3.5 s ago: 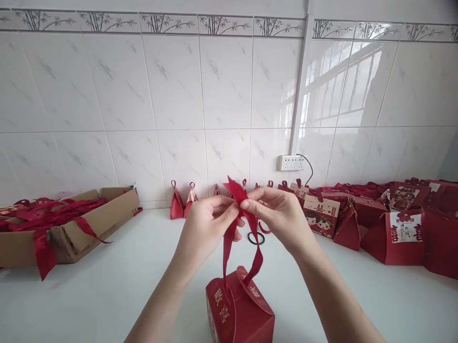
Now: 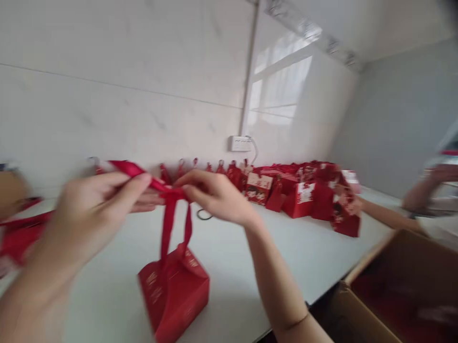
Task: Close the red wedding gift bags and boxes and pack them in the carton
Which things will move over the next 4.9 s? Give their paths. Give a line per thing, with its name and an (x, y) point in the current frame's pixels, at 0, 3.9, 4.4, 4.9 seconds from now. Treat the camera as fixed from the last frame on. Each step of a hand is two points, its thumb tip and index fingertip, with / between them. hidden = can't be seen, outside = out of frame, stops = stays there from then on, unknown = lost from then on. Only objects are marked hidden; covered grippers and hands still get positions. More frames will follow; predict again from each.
red gift box with ribbon: (175, 293) (171, 279) (170, 283) (181, 293)
right hand: (182, 191)/(171, 194) (201, 263)/(206, 272) (206, 257)/(210, 267) (213, 252)/(219, 261)

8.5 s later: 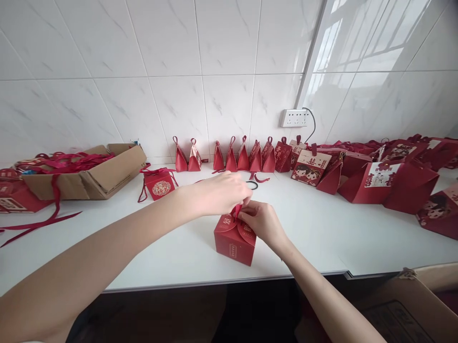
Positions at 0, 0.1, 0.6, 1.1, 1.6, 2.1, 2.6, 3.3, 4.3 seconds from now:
red gift box with ribbon: (236, 238) (235, 237) (237, 238) (238, 238) (238, 242) (237, 244) (238, 241) (240, 239) (251, 239)
left hand: (231, 198)/(239, 210) (236, 194)/(242, 205) (235, 211)/(234, 213) (242, 208)/(240, 220) (242, 210)/(243, 221) (240, 208)/(244, 221) (232, 213)/(233, 217) (227, 221)/(226, 226) (251, 214)/(250, 218)
right hand: (240, 214)/(236, 217) (239, 214)/(235, 219) (239, 212)/(236, 215) (243, 211)/(241, 215) (247, 210)/(245, 214) (246, 219)/(243, 218) (256, 225)/(246, 225) (263, 237)/(257, 239) (251, 256)/(247, 258)

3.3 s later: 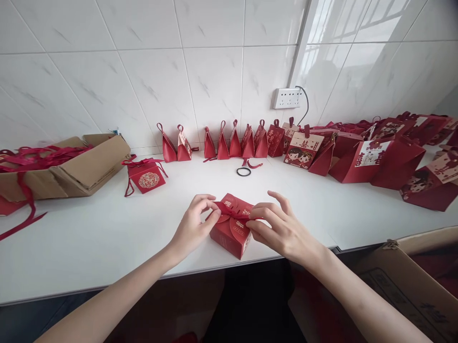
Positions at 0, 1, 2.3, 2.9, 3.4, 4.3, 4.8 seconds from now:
red gift box with ribbon: (233, 227) (244, 226) (252, 221) stops
left hand: (218, 210)/(218, 214) (243, 200)/(242, 204) (235, 211)/(229, 215) (246, 258)/(258, 262) unknown
right hand: (255, 223)/(250, 225) (244, 242)/(240, 244) (275, 226)/(271, 228) (264, 240)/(260, 243) (263, 246)/(260, 243) (268, 250)/(264, 253) (270, 248)/(266, 254)

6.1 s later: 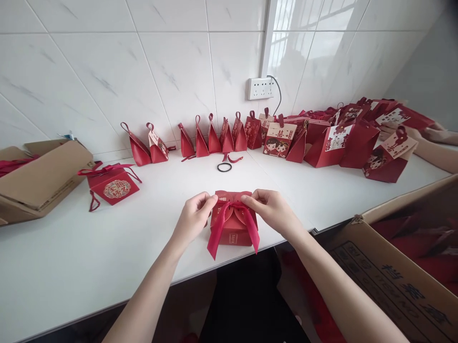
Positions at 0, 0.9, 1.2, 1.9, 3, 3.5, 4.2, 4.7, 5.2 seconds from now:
red gift box with ribbon: (234, 218) (241, 221) (242, 222) (305, 253) (389, 305) (388, 314) (441, 315) outside outside
left hand: (217, 195)/(205, 211) (225, 201)/(216, 218) (218, 196)/(223, 209) (272, 285)/(280, 296) (317, 284)/(320, 276) (385, 317)/(353, 321) (385, 280)/(343, 291) unknown
right hand: (240, 194)/(253, 209) (254, 191)/(251, 206) (279, 211)/(265, 193) (294, 262)/(375, 231) (346, 305)/outside (343, 307)/(424, 250) (386, 313)/outside unknown

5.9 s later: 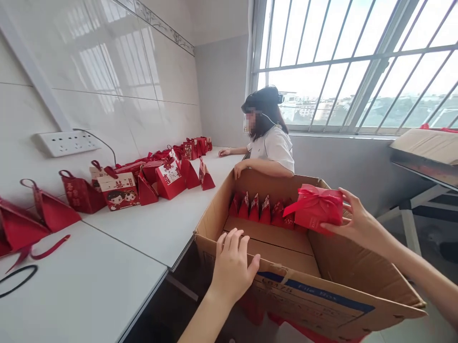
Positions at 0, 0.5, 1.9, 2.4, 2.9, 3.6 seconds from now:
red gift box with ribbon: (318, 209) (278, 206) hidden hidden hidden hidden
left hand: (254, 255)/(251, 242) (253, 261)/(241, 256) unknown
right hand: (319, 218)/(334, 188) (280, 211)/(286, 189) unknown

